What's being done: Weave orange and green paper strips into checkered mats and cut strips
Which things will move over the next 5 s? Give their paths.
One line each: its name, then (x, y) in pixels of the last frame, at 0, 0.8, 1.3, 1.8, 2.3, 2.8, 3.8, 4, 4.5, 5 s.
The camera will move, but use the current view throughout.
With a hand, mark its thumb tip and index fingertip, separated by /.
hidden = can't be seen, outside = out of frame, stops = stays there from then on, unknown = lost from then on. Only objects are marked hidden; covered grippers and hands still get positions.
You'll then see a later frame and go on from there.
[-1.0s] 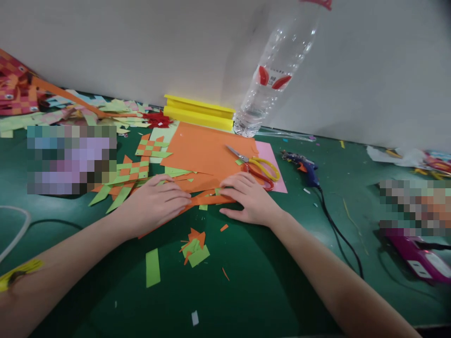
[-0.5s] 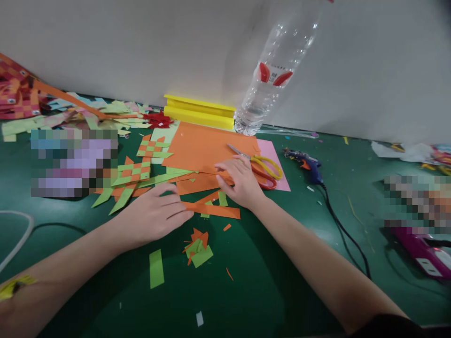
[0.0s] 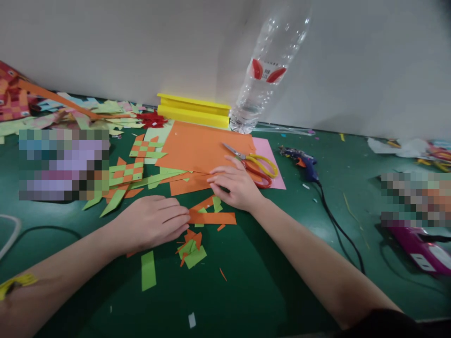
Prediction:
orange paper strip: (197, 218) (196, 222) (195, 219) (194, 206) (193, 206) (193, 206) (186, 204) (186, 205) (190, 205) (193, 206)
long orange paper strip: (176, 223) (171, 228) (172, 225) (187, 202) (187, 202) (186, 202) hidden hidden (186, 202) (187, 200)
left hand: (187, 223)/(189, 220) (180, 200)/(184, 187) (184, 221)/(193, 210) (175, 205)/(186, 206) (176, 206)/(186, 206) (176, 207)/(183, 207) (179, 204)/(183, 203) (179, 204)/(182, 204) (180, 205)/(185, 204) (181, 209)/(186, 207)
right hand: (212, 185)/(212, 191) (209, 192)/(220, 200) (208, 190)/(210, 192) (215, 193)/(208, 200) (212, 191)/(215, 202) (206, 200)/(207, 206) (195, 254)/(202, 233) (190, 250)/(201, 229) (203, 230)/(222, 224) (222, 178)/(222, 182)

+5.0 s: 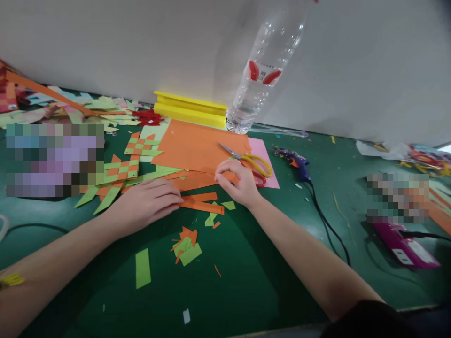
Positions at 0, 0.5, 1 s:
left hand: (177, 206)/(181, 205) (173, 194)/(175, 194) (167, 186)/(169, 184)
right hand: (218, 176)/(218, 181) (203, 203)/(202, 191) (207, 179)/(206, 181)

